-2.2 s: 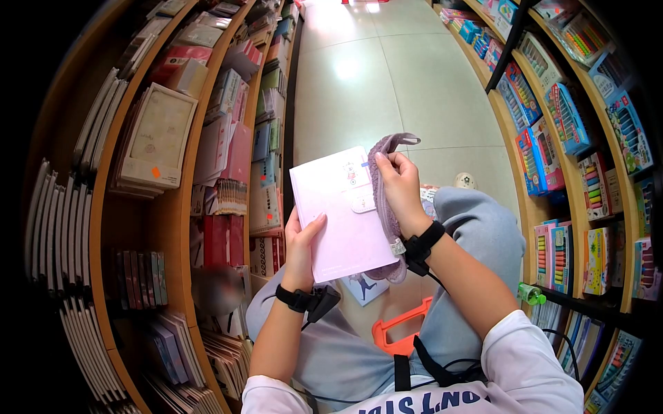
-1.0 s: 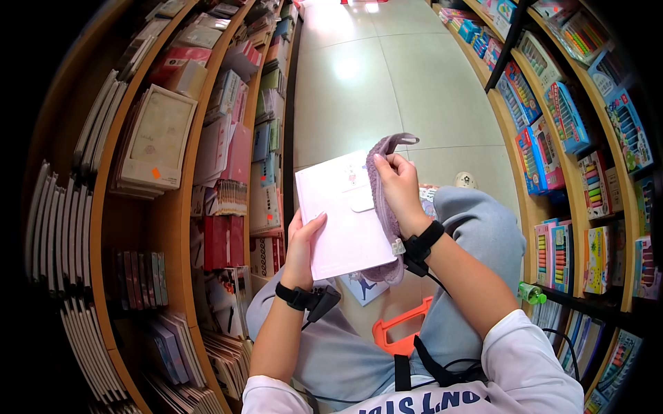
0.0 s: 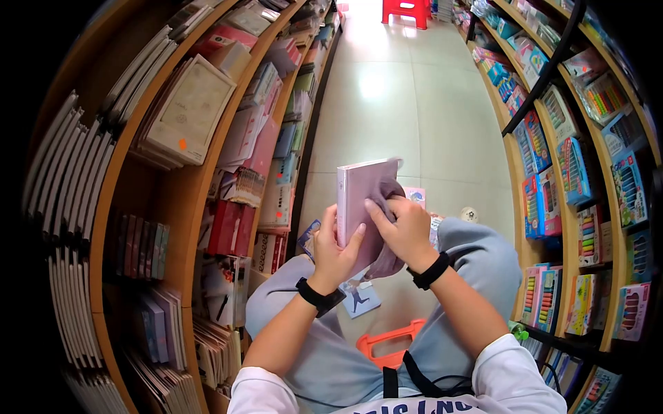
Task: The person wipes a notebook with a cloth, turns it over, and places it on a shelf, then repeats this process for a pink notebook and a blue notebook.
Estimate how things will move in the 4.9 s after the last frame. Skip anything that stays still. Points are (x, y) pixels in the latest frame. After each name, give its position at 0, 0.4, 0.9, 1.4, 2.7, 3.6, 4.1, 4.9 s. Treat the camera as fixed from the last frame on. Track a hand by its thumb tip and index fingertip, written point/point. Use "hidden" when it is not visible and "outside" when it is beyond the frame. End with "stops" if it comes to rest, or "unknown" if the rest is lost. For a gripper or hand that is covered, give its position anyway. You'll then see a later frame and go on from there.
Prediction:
pale pink notebook with strap: (362, 212) (354, 214) (362, 211) (348, 197) (361, 206) (312, 178) (308, 192) (356, 225)
purple cloth: (390, 217) (402, 201) (409, 182) (393, 188) hidden (357, 237) (379, 171) (393, 195)
left hand: (364, 226)/(348, 206) (349, 215)/(336, 200) (342, 205)/(350, 196) (327, 190)/(343, 189) (335, 199)/(328, 186) (277, 178)/(272, 168) (282, 182)/(282, 176) (352, 207)/(354, 196)
right hand: (375, 204)/(386, 215) (410, 184)/(413, 187) (414, 184)/(389, 176) (396, 191)/(366, 190) (385, 203)/(358, 204) (383, 199)/(350, 195) (367, 223)/(353, 197) (366, 209)/(364, 173)

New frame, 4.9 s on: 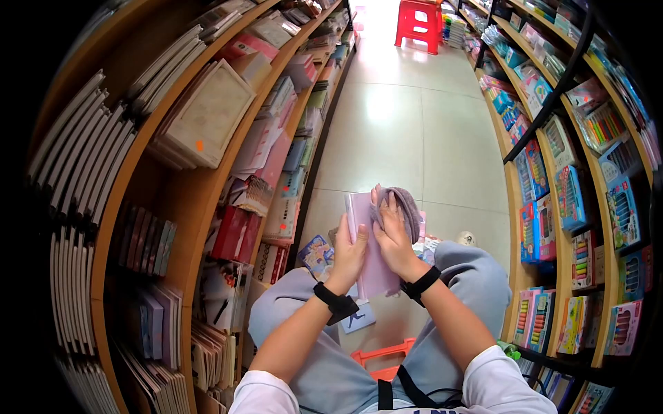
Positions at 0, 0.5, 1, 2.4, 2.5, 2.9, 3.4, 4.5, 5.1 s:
pale pink notebook with strap: (366, 240) (353, 230) (322, 221) (380, 227) (387, 221) (361, 207) (361, 238) (346, 211) (379, 222)
purple cloth: (401, 214) (375, 224) (361, 224) (425, 211) (430, 214) (412, 229) (386, 214) (385, 241) (427, 205)
left hand: (364, 223)/(364, 213) (324, 208)/(333, 221) (288, 205)/(306, 199) (360, 233)/(366, 217) (348, 227)/(366, 212) (348, 216)/(345, 209) (367, 241)/(365, 217) (321, 218)/(319, 206) (358, 223)/(364, 229)
right hand: (375, 226)/(376, 192) (347, 262)/(333, 230) (354, 269)/(329, 242) (420, 211)/(410, 210) (426, 212)/(417, 210) (438, 212)/(427, 207) (377, 237)/(370, 222) (400, 210)/(384, 204) (427, 200)/(411, 196)

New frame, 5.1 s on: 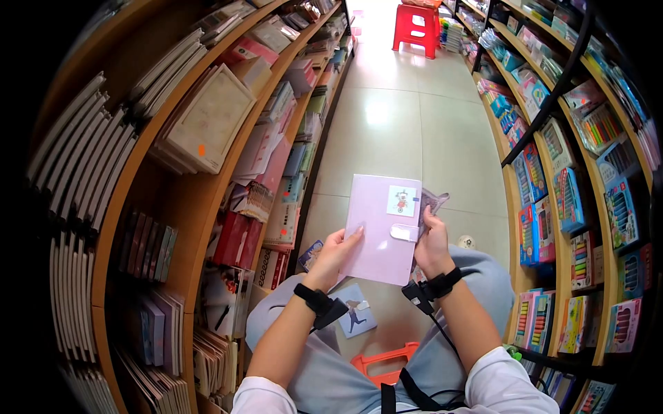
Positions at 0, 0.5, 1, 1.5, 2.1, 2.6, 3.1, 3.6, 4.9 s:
pale pink notebook with strap: (381, 228) (371, 221) (345, 215) (359, 218) (361, 217) (353, 215) (352, 209) (345, 208) (338, 205)
purple cloth: (428, 210) (409, 212) (374, 231) (387, 230) (396, 230) (395, 231) (398, 232) (400, 233) (375, 230)
left hand: (361, 228)/(366, 234) (345, 214)/(363, 225) (346, 222)/(367, 245) (340, 221)/(363, 228) (336, 217)/(355, 225) (327, 216)/(346, 221) (313, 201)/(337, 200) (312, 210)/(330, 206) (311, 215)/(330, 210)
right hand: (428, 205)/(413, 201) (408, 211)/(392, 209) (380, 230)/(367, 235) (377, 237)/(365, 237) (371, 248)/(370, 235) (372, 246)/(371, 235) (379, 238)/(379, 228) (406, 218)/(395, 228) (361, 264)/(346, 246)

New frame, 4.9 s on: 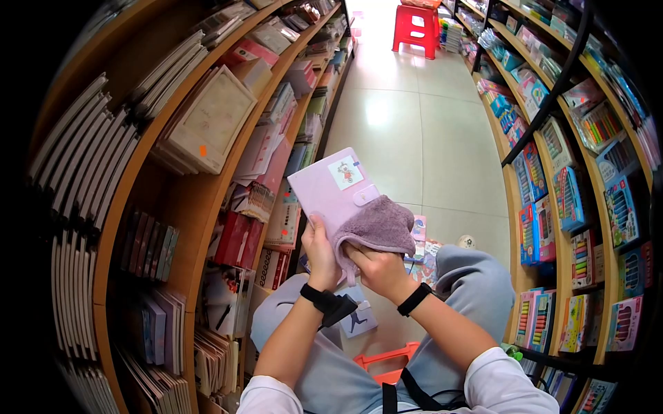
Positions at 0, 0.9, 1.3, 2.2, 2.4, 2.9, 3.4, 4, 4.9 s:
pale pink notebook with strap: (338, 204) (330, 208) (335, 212) (351, 215) stops
purple cloth: (375, 229) (383, 218) (390, 235) (397, 230) stops
left hand: (311, 214)/(330, 210) (302, 216)/(314, 207) (304, 215)/(318, 207) (358, 237)/(344, 216) stops
right hand: (361, 262)/(346, 245) (382, 237)/(375, 217) (391, 213)/(390, 234) (377, 239)/(388, 227) (378, 238)/(388, 227) (377, 239)/(386, 228) (376, 238)/(384, 229) (374, 241)/(384, 232) (372, 242)/(386, 233)

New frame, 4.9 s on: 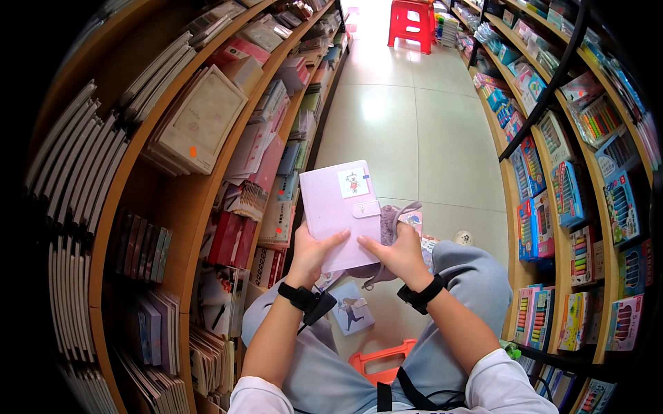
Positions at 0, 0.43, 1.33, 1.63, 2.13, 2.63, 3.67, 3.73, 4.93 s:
pale pink notebook with strap: (341, 214) (341, 214) (339, 218) (337, 211) (338, 215) (349, 364) (302, 305) (302, 305) (196, 208)
purple cloth: (388, 230) (389, 230) (383, 251) (371, 258) (392, 240) (354, 296) (367, 322) (366, 323) (350, 297)
left hand: (347, 232)/(336, 215) (346, 230)/(334, 214) (323, 218)/(334, 214) (312, 223)/(326, 214) (309, 251)/(317, 239) (282, 349)/(302, 340) (304, 338)/(292, 314) (306, 336)/(294, 313) (197, 226)/(200, 222)
right hand: (364, 240)/(379, 230) (364, 239)/(380, 232) (378, 225)/(379, 219) (376, 225)/(377, 216) (395, 212)/(384, 209) (368, 284)/(353, 294) (359, 274)/(348, 278) (355, 276)/(347, 281) (356, 274)/(341, 278)

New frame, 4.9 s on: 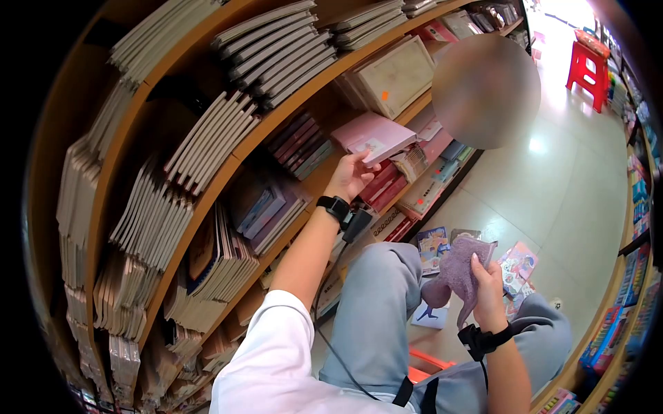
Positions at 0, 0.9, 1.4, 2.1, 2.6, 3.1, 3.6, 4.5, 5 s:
pale pink notebook with strap: (373, 138) (359, 128) (357, 126) (363, 129) (452, 273) (442, 209) (431, 178) (367, 136) (366, 133)
purple cloth: (460, 270) (456, 265) (456, 264) (459, 262) (492, 242) (460, 276) (454, 261) (458, 248) (470, 244)
left hand: (367, 151)/(370, 150) (356, 137)/(342, 131) (377, 149)/(374, 129) (372, 149)/(368, 136) (397, 260)/(409, 252) (430, 252)/(431, 250) (406, 187)/(414, 191) (357, 153)/(373, 155) (394, 155)/(407, 131)
right hand: (477, 253)/(463, 251) (467, 251)/(454, 251) (466, 250)/(453, 251) (471, 243)/(458, 244) (501, 225)/(472, 228) (471, 242)/(468, 231) (479, 237)/(477, 230) (485, 223)/(481, 221) (491, 222)/(488, 218)

